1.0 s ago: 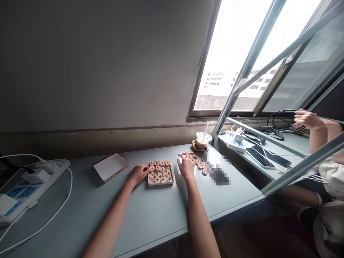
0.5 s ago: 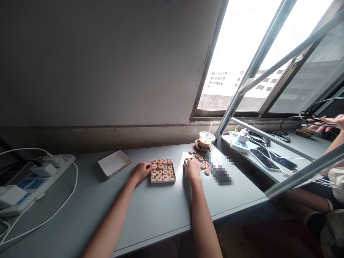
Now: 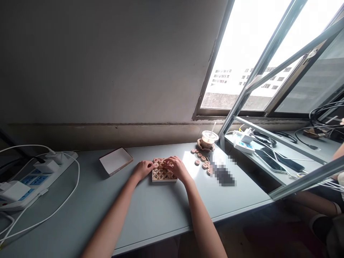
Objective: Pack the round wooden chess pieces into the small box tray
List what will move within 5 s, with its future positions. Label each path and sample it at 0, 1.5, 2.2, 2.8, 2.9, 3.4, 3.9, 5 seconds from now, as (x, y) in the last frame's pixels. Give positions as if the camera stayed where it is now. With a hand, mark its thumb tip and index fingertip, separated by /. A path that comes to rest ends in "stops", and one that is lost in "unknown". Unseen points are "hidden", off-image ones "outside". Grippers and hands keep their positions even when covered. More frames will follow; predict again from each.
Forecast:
round wooden chess piece: (197, 162) (173, 164) (172, 164) (172, 164) (172, 164) (172, 164) hidden hidden
round wooden chess piece: hidden hidden (193, 152) (188, 153) (183, 158) (181, 163) (154, 169) hidden
round wooden chess piece: hidden hidden hidden hidden hidden hidden (187, 165) (162, 169)
right hand: (165, 166)/(163, 160) (173, 165)/(172, 163) (176, 160)/(176, 157) (188, 160)/(183, 155) (187, 164)/(180, 158) (182, 165)/(177, 163) (155, 169)/(153, 166) (162, 171)/(160, 169)

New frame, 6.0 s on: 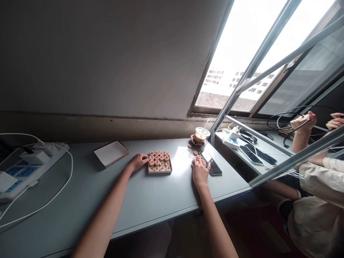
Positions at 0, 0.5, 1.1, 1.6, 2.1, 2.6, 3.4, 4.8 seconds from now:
round wooden chess piece: (195, 161) (174, 160) (168, 162) stops
right hand: (195, 164)/(193, 162) (172, 159)/(171, 158) (169, 162)/(166, 158) (167, 163)/(166, 166) (167, 163)/(166, 165) (168, 163)/(167, 164) (198, 167)/(196, 166) (187, 159)/(188, 153)

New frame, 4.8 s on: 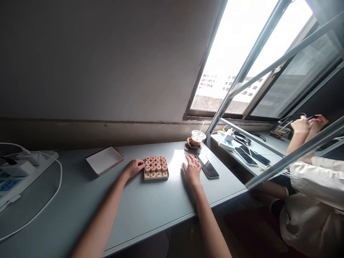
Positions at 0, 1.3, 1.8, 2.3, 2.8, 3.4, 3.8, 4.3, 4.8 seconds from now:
round wooden chess piece: hidden (179, 167) (178, 170) (178, 171) (176, 164) (148, 174) stops
round wooden chess piece: hidden hidden hidden hidden hidden (180, 170) (177, 170) (156, 172) (154, 174)
left hand: (145, 165)/(144, 170) (143, 157)/(143, 169) (148, 163)/(146, 170) (146, 171)/(139, 177) (145, 170)/(139, 177) (148, 172)/(142, 175) stops
right hand: (184, 163)/(185, 157) (180, 174)/(177, 164) (180, 174)/(176, 170) (180, 173)/(178, 164) (174, 169)/(174, 166) (159, 171)/(158, 166) (177, 170)/(176, 168) (157, 173)/(156, 168) (182, 173)/(182, 171)

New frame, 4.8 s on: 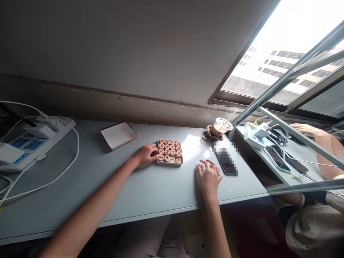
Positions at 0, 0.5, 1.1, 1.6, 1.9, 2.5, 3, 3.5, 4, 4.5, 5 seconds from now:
black smartphone: (226, 161) (226, 161) (226, 161) (224, 159) (225, 161) (225, 169) (226, 178) stops
round wooden chess piece: (202, 167) (177, 159) (174, 159) stops
left hand: (161, 155)/(155, 158) (160, 155)/(155, 157) (158, 150)/(154, 155) (152, 142)/(152, 141) stops
right hand: (198, 164)/(198, 161) (176, 160)/(174, 155) (212, 155)/(209, 151) (225, 145)/(219, 145) (238, 149)/(229, 153) (230, 151)/(221, 149) (228, 169)/(226, 158) (228, 167)/(227, 156) (235, 192)/(233, 167) (233, 162)/(226, 156) (220, 155)/(216, 151)

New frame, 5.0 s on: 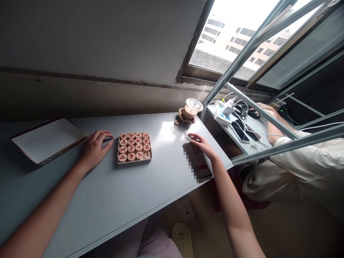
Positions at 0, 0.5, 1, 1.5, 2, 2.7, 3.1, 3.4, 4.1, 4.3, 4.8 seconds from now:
printed cardboard box lid: (49, 141) (49, 141) (49, 141) (49, 141) (49, 141) (49, 141) (49, 141) (49, 141) (48, 141) (52, 137) (42, 139)
black smartphone: (198, 161) (198, 161) (198, 161) (198, 161) (198, 161) (200, 153) stops
round wooden chess piece: (177, 122) (177, 122) (177, 122) (177, 122) (177, 122) (177, 122) (175, 122) (177, 123) (148, 152) stops
left hand: (111, 141)/(112, 138) (111, 141)/(113, 138) (110, 142)/(113, 138) (110, 141)/(113, 138) (110, 142)/(113, 138) (111, 143)/(114, 139) (110, 144)/(115, 140) (110, 144)/(115, 140) (78, 135)/(73, 127) (73, 140)/(61, 126) (58, 144)/(64, 140)
right hand: (191, 140)/(188, 135) (199, 150)/(195, 141) (190, 139)/(189, 134) (196, 142)/(193, 134) (196, 153)/(195, 139) (198, 164)/(211, 150) (175, 130)/(173, 124) (176, 129)/(175, 123) (148, 159)/(144, 153) (149, 158)/(146, 153) (153, 159)/(147, 156)

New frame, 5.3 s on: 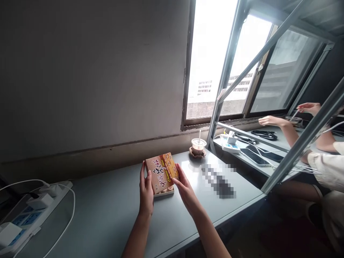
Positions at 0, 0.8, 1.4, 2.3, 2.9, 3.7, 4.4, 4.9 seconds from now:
printed cardboard box lid: (162, 173) (160, 182) stops
left hand: (148, 172)/(144, 161) (155, 183)/(155, 172) (157, 178)/(154, 170) (150, 162)/(154, 165) stops
right hand: (175, 177)/(176, 163) (169, 200)/(164, 182) (167, 194)/(164, 183) (216, 160)/(211, 162) (203, 163)/(200, 162) (205, 176)/(204, 170) (199, 177)/(197, 168) (197, 177)/(194, 169)

